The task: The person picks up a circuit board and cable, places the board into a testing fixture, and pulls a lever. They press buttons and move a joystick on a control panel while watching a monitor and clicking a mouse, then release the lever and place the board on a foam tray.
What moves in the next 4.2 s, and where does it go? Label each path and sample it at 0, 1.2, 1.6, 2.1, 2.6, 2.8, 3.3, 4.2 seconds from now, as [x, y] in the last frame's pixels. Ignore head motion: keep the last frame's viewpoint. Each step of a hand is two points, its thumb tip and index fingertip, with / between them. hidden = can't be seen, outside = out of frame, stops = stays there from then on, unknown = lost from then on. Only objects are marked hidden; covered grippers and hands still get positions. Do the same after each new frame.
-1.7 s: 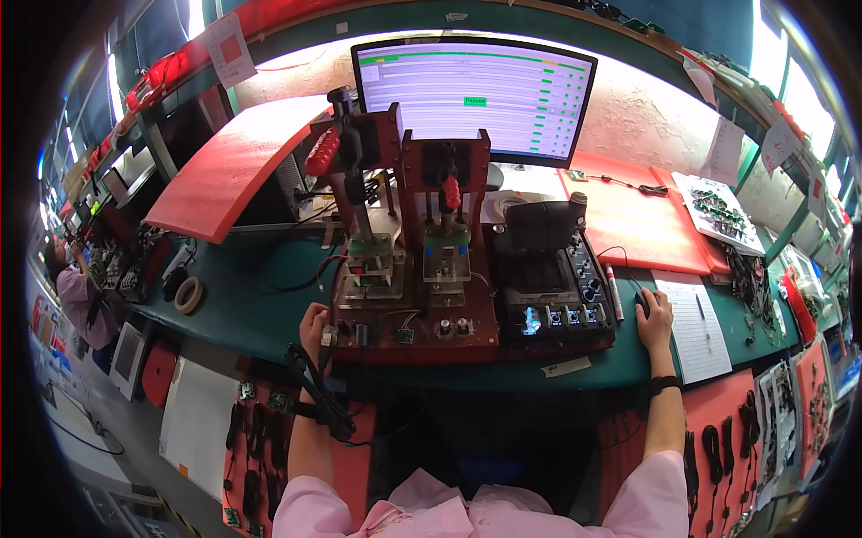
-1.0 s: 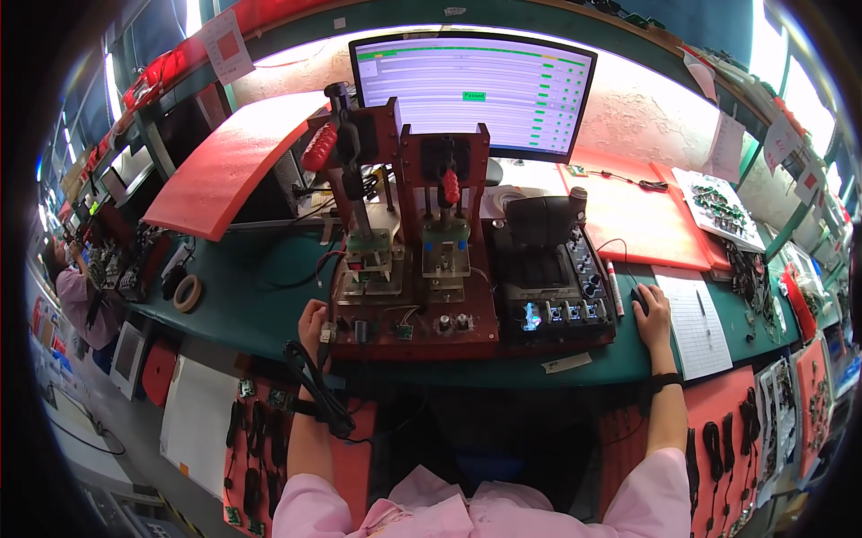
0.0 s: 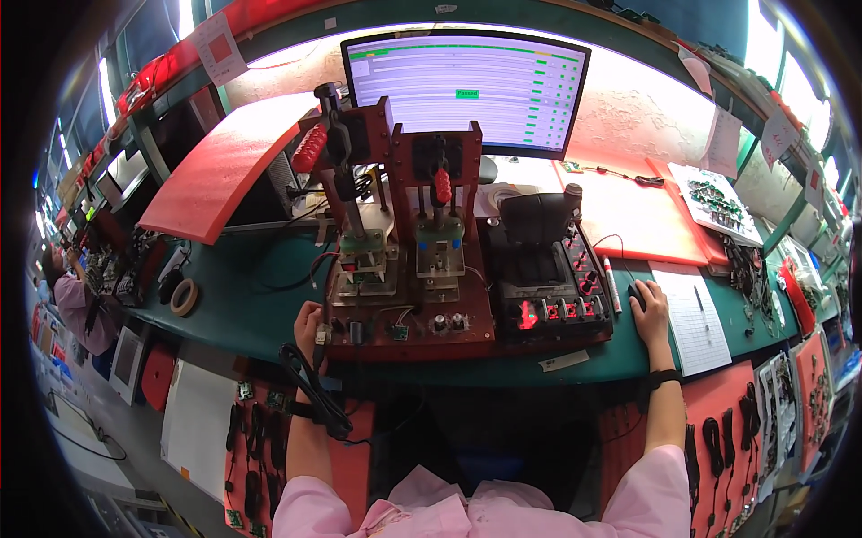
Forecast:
bundled black cable: [315, 391] [315, 391] [315, 391] [315, 391] [315, 391] [315, 391] [321, 390] [333, 423]
red-handled clamp lever: [310, 148] [310, 148] [310, 148] [310, 148] [310, 148] [310, 148] [314, 146] [354, 52]
right hand: [635, 300]/[640, 281] [634, 299]/[640, 281] [634, 299]/[640, 281] [634, 298]/[640, 281] [642, 289]/[651, 271] [582, 265]/[592, 231] [308, 169]/[286, 149] [387, 299]/[387, 276]

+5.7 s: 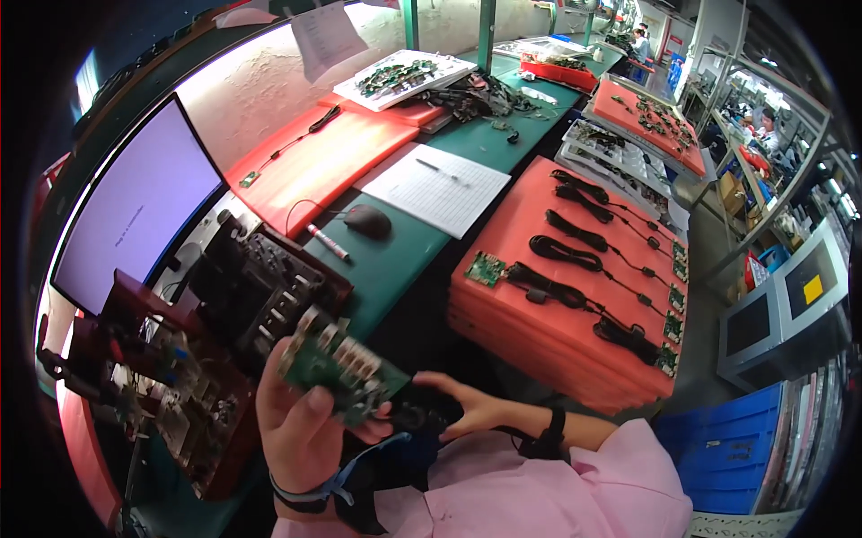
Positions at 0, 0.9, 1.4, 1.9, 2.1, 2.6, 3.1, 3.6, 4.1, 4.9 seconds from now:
green circuit board: [343, 370] [502, 239] [503, 242] [490, 265] stops
bundled black cable: [424, 410] [633, 313] [636, 306] hidden hidden hidden hidden hidden hidden hidden
green circuit board: outside outside outside outside outside outside outside [322, 521] [210, 453] [185, 411]
left hand: [313, 390]/[318, 337] [496, 233]/[484, 242] [489, 234]/[482, 226] [325, 476]/[319, 476] [330, 536]/outside outside unknown
right hand: [436, 436]/[418, 392] [648, 326]/[646, 305] [650, 313]/[649, 293] [510, 345]/[499, 334] [451, 356]/[433, 347] [373, 417]/[355, 418] [359, 452]/[340, 455] [328, 523]/[310, 514] [229, 464]/[192, 449] [193, 411]/[178, 408]

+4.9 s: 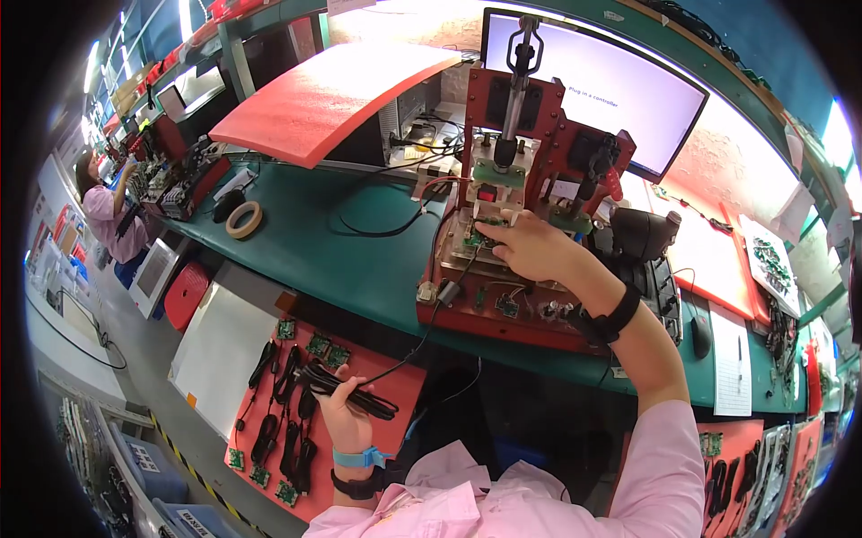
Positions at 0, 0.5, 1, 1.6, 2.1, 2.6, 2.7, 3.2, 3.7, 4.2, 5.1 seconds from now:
bundled black cable: [347, 391] [367, 398] [368, 393] [371, 367] [414, 361] [419, 356] [419, 357] [430, 350] [437, 369] [445, 374] [445, 374]
red-handled clamp lever: [529, 23] [529, 23] [560, 24] [540, 78] [515, 113] [515, 102] stops
left hand: [343, 379]/[331, 365] [358, 383]/[352, 363] [382, 374]/[372, 366] [392, 355]/[392, 349] [419, 342]/[419, 331] [417, 325]/[419, 326] [416, 323]/[417, 323] [413, 312]/[406, 302] [421, 298]/[422, 272] [440, 282]/[436, 269] [441, 284]/[436, 263]
right hand: [498, 250]/[481, 226] [500, 251]/[481, 226] [556, 21]/[560, 6] [524, 97]/[513, 89] [508, 126]/[494, 127] [509, 157]/[493, 151] [506, 164]/[493, 157] [495, 184]/[491, 176] [458, 298]/[454, 278] [454, 287]/[453, 272] [450, 288]/[442, 264]

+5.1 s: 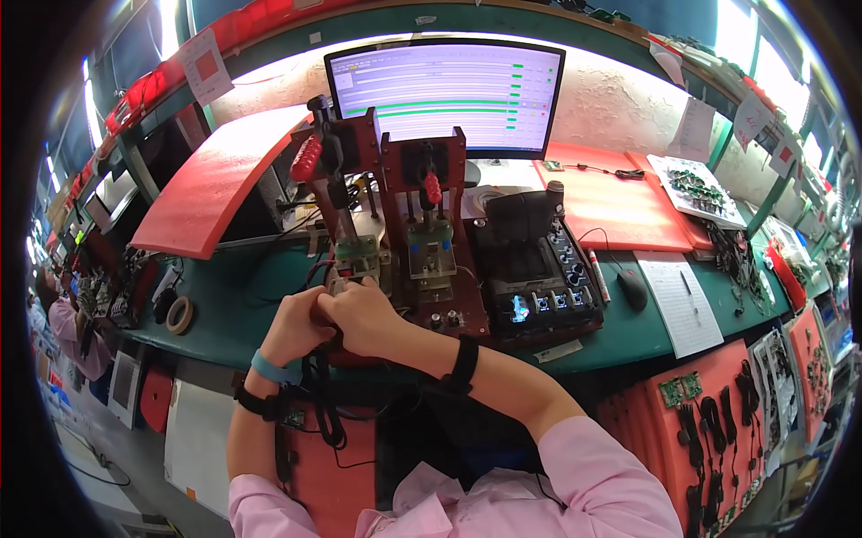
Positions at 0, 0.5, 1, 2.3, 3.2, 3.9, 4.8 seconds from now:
left hand: [337, 328]/[327, 311] [336, 327]/[330, 315] [333, 326]/[326, 318] [393, 380]/[370, 355] [363, 374]/[353, 355] [361, 373]/[356, 355] [358, 369]/[355, 354]
right hand: [348, 329]/[333, 310] [349, 329]/[337, 311] [347, 331]/[339, 316] [394, 324]/[376, 314] [387, 358]/[372, 340] [389, 332]/[385, 326] [410, 360]/[391, 339]

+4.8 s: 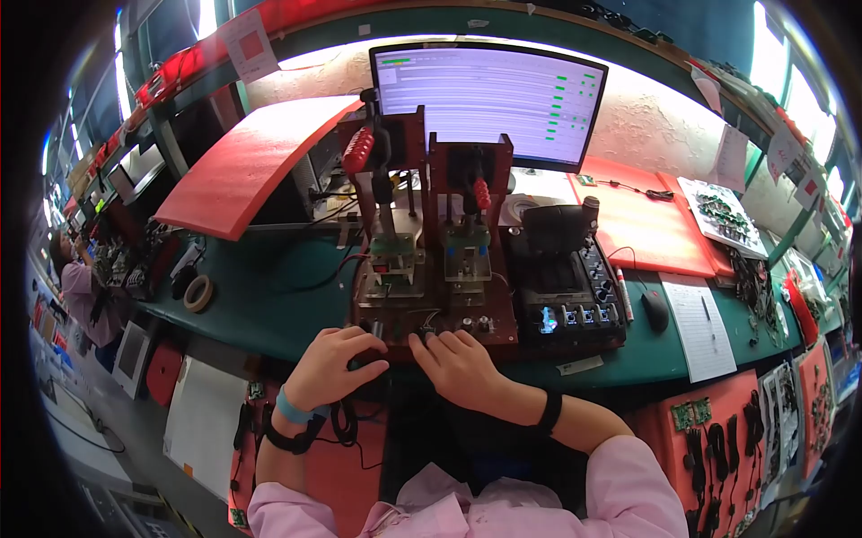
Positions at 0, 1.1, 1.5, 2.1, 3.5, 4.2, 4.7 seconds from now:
left hand: [383, 367]/[381, 351] [344, 367]/[344, 342] [337, 313]/[342, 317] [340, 307]/[338, 325] [332, 309]/[336, 326] [338, 310]/[342, 324] [332, 316]/[333, 308]
right hand: [435, 362]/[419, 340] [470, 335]/[463, 317] [426, 348]/[412, 324] [467, 326]/[468, 320] [483, 327]/[479, 323] [485, 325]/[484, 321] [542, 314]/[538, 307]

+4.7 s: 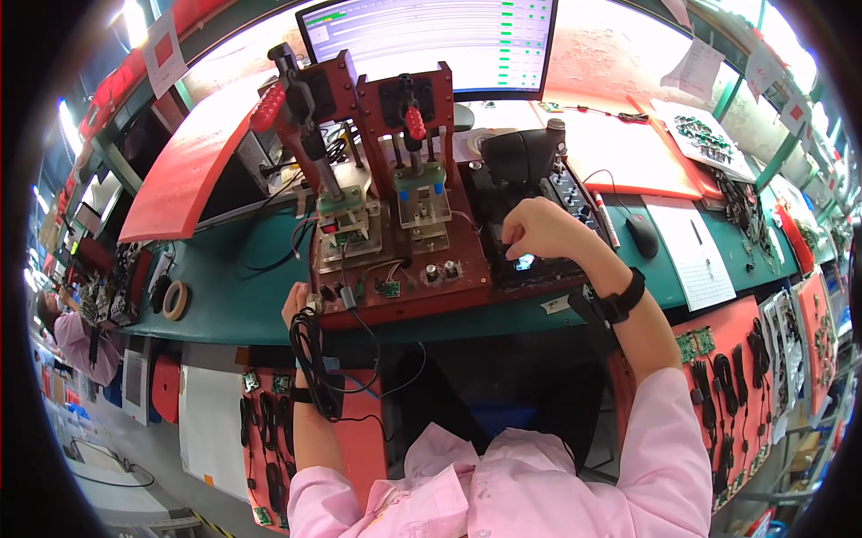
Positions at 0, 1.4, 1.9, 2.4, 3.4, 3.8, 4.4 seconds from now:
left hand: [301, 289]/[303, 280] [299, 306]/[300, 286] [298, 287]/[303, 301] stops
right hand: [516, 249]/[512, 242] [519, 250]/[509, 247] [556, 246]/[555, 245] [573, 241]/[573, 236] [581, 222]/[580, 216] [582, 216]/[590, 214] [589, 211]/[579, 206]

